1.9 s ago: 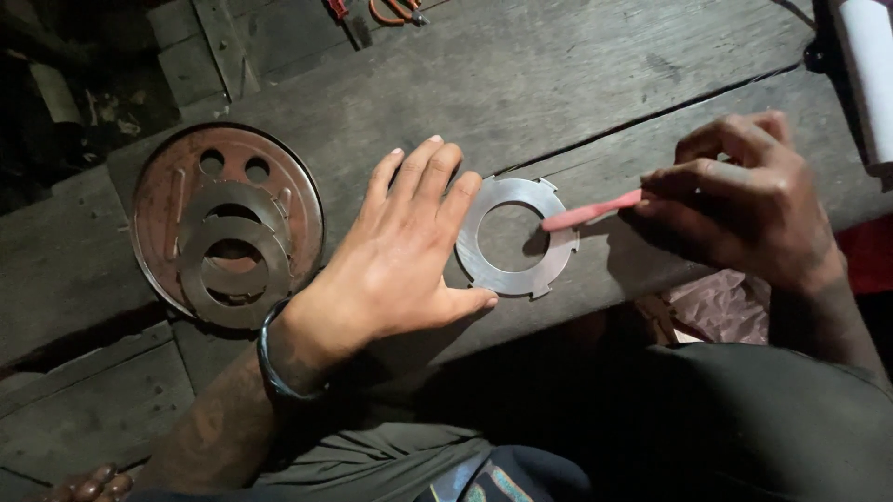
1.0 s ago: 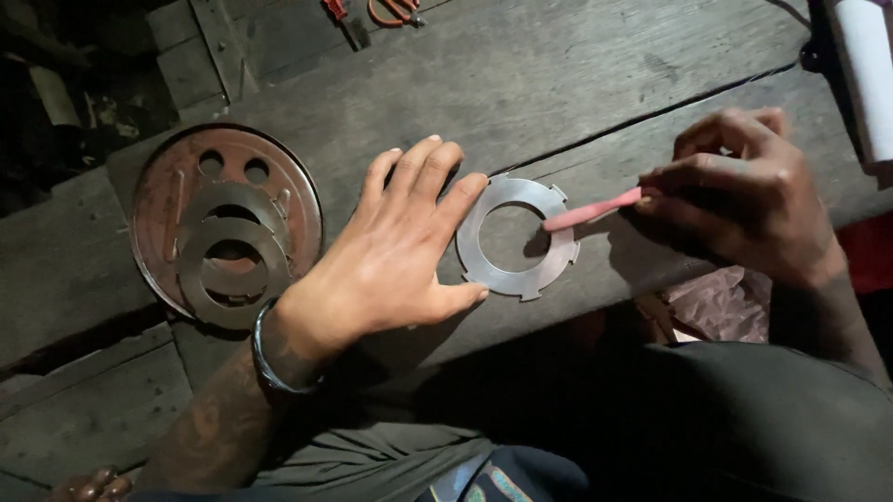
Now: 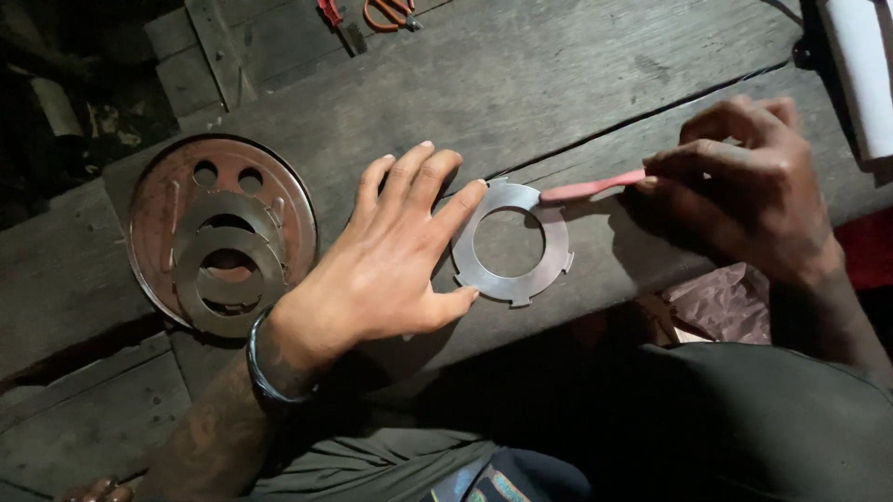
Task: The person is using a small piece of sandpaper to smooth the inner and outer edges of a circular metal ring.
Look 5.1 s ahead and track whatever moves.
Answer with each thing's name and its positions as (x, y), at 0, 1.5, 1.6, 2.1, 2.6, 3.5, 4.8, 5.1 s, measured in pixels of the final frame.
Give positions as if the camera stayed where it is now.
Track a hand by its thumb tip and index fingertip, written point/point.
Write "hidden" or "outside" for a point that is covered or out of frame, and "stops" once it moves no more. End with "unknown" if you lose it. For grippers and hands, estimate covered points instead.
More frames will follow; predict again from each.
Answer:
shiny silver tabbed metal ring: (511, 241) (508, 258) (504, 251) (509, 229) (504, 224) (513, 225) (502, 229) (502, 230)
pink toothbrush: (597, 185) (526, 211) (520, 211) (494, 156) (480, 184) (501, 208) (575, 210) (582, 206)
left hand: (467, 289)/(473, 182) (453, 294)/(467, 204) (452, 292)/(465, 205) (463, 275)/(443, 188) (462, 276)/(425, 212) (444, 278)/(448, 218) (460, 310)/(481, 260) (466, 318)/(481, 258)
right hand: (648, 198)/(647, 165) (572, 213)/(544, 186) (549, 191)/(538, 184) (505, 134)/(512, 104) (482, 161)/(509, 132) (516, 182)/(523, 158) (596, 186)/(596, 166) (614, 156)/(600, 147)

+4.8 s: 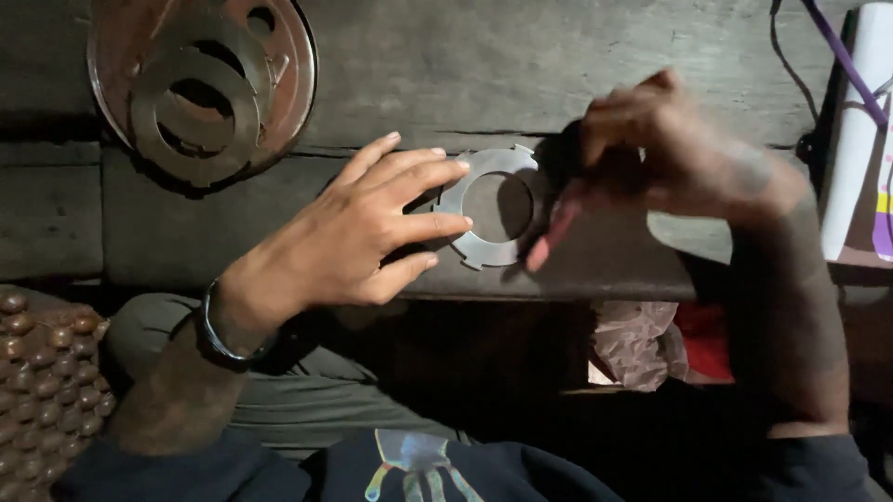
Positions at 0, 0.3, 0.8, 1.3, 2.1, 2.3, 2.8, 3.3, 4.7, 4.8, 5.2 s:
shiny silver tabbed metal ring: (495, 206) (495, 207) (489, 208) (482, 212) (475, 210) (481, 213) (480, 213) (472, 212) (470, 193) stops
pink toothbrush: (562, 218) (568, 217) (571, 162) (549, 181) (552, 140) (542, 196) (548, 183) (561, 161) (560, 171) (560, 171) (539, 192)
left hand: (423, 265)/(464, 227) (426, 274)/(464, 225) (440, 281)/(454, 230) (465, 281)/(454, 239) (432, 261)/(451, 186) (431, 259)/(459, 182) (435, 262)/(464, 181) (412, 241)/(469, 184) (444, 264)/(423, 146) (445, 260)/(420, 145) (450, 255)/(421, 147)
right hand: (590, 204)/(599, 187) (616, 184)/(609, 170) (615, 142)/(619, 114) (576, 163)/(598, 139) (585, 122)/(614, 100) (558, 185)/(586, 160) (564, 171)/(593, 152) (582, 148)/(614, 127) (580, 155)/(606, 133) (582, 157)/(604, 132) (555, 175)/(584, 145)

